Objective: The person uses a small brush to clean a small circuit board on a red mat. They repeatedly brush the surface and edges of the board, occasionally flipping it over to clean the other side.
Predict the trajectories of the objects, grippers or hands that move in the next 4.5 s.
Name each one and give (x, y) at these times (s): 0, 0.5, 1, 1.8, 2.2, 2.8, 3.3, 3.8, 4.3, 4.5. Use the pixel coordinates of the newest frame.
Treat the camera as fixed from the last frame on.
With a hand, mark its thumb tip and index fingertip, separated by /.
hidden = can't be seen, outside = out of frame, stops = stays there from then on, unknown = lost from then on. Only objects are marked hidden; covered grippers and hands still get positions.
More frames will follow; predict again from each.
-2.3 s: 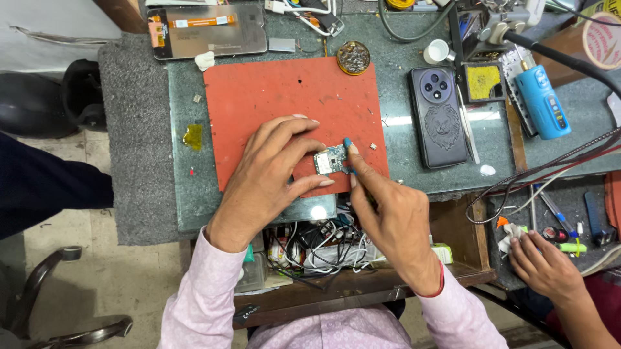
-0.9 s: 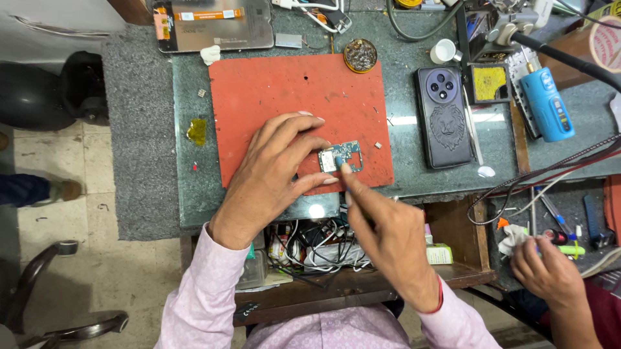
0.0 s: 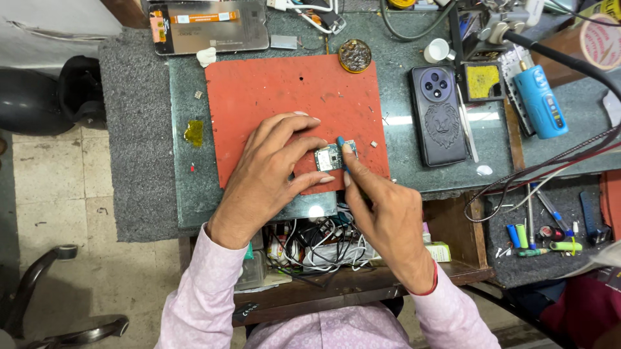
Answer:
blue and green toothbrush: (344, 156) (339, 167) (342, 166) (334, 168) (337, 169) (330, 156) (332, 156) (356, 158) (346, 164) (341, 162)
right hand: (350, 183)/(347, 150) (344, 196)/(342, 155) (346, 195)/(343, 158) (342, 198)/(335, 161) (346, 200)/(337, 162) (341, 180)/(332, 149) (341, 182)/(334, 150) (357, 175)/(356, 145) (353, 187)/(347, 152) (347, 188)/(342, 151)

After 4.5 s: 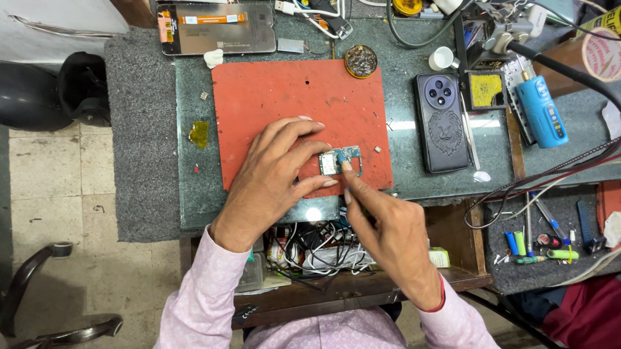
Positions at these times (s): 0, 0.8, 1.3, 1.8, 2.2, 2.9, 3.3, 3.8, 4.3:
blue and green toothbrush: (345, 169) (349, 195) (348, 187) (342, 183) (340, 168) (344, 183) (342, 178) stops
right hand: (351, 194)/(346, 157) (353, 214)/(348, 179) (350, 205)/(348, 171) (348, 211)/(340, 172) (347, 196)/(341, 161) (351, 210)/(345, 175) (349, 206)/(342, 170) stops

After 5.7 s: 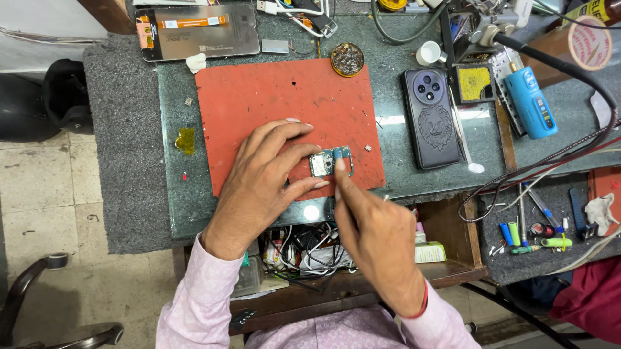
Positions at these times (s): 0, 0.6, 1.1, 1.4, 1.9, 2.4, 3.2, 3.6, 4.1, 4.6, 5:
small green circuit board: (330, 162) (330, 163) (331, 163) (331, 163) (330, 163) (331, 161) (329, 158) (318, 165) (301, 158) (306, 161) (308, 161)
blue and green toothbrush: (339, 168) (349, 163) (336, 176) (334, 181) (353, 190) (337, 191) (361, 205) (357, 203) (351, 188) (335, 191) (330, 187)
left hand: (320, 186)/(313, 149) (323, 188)/(315, 152) (321, 185)/(314, 150) (321, 185)/(314, 150) (322, 186)/(314, 151) (322, 185)/(314, 150) (314, 177)/(308, 168) (316, 196)/(309, 145) (316, 190)/(306, 139) (310, 193)/(302, 130) (310, 193)/(302, 126)
right hand: (341, 199)/(340, 163) (351, 191)/(350, 154) (341, 195)/(340, 158) (340, 206)/(338, 169) (355, 212)/(353, 178) (342, 216)/(340, 183) (360, 222)/(372, 187) (356, 217)/(364, 184) (352, 205)/(359, 172) (345, 209)/(341, 181) (342, 214)/(335, 185)

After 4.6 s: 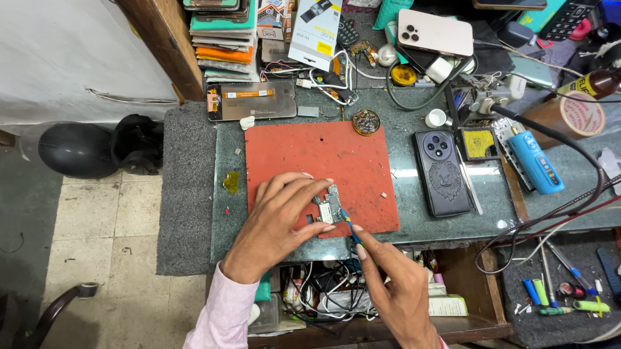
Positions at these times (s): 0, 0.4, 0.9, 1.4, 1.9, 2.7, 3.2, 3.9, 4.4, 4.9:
blue and green toothbrush: (353, 234) (348, 230) (343, 226) (339, 215) (339, 210) (337, 214) (343, 211) (345, 219) (346, 211) (347, 214)
right hand: (362, 251)/(359, 225) (358, 255)/(353, 228) (353, 254)/(347, 223) (348, 238)/(341, 214) (345, 234)/(341, 199) (343, 234)/(340, 200) (351, 239)/(349, 206) (350, 243)/(345, 212) (353, 239)/(349, 208) (355, 239)/(349, 210)

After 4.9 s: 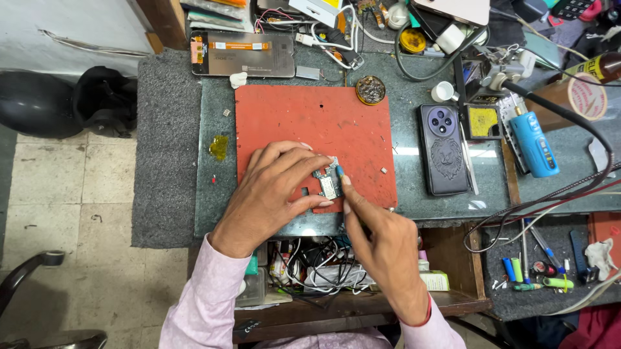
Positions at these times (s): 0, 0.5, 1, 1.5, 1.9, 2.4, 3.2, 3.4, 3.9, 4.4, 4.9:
blue and green toothbrush: (343, 185) (342, 193) (342, 201) (345, 204) (339, 190) (339, 180) (340, 175) (335, 184) stops
right hand: (351, 212)/(346, 182) (349, 217)/(343, 184) (350, 221)/(343, 191) (352, 225)/(345, 192) (345, 210)/(340, 181) (346, 207)/(341, 182) (346, 209)/(342, 175) (340, 208)/(336, 177) (342, 211)/(342, 175) stops

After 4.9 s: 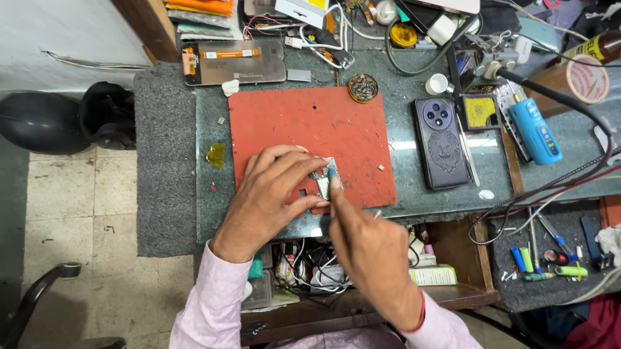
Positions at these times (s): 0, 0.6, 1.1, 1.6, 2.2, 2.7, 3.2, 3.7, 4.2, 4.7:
blue and green toothbrush: (333, 184) (334, 180) (338, 187) (343, 195) (342, 196) (336, 186) (335, 183) (334, 183) (333, 179) (334, 178)
right hand: (337, 214)/(336, 175) (340, 210)/(337, 175) (348, 212)/(341, 179) (353, 220)/(342, 185) (349, 219)/(341, 187) (347, 210)/(338, 182) (345, 210)/(337, 181) (348, 208)/(339, 180) (345, 203)/(335, 174) (342, 204)/(334, 172)

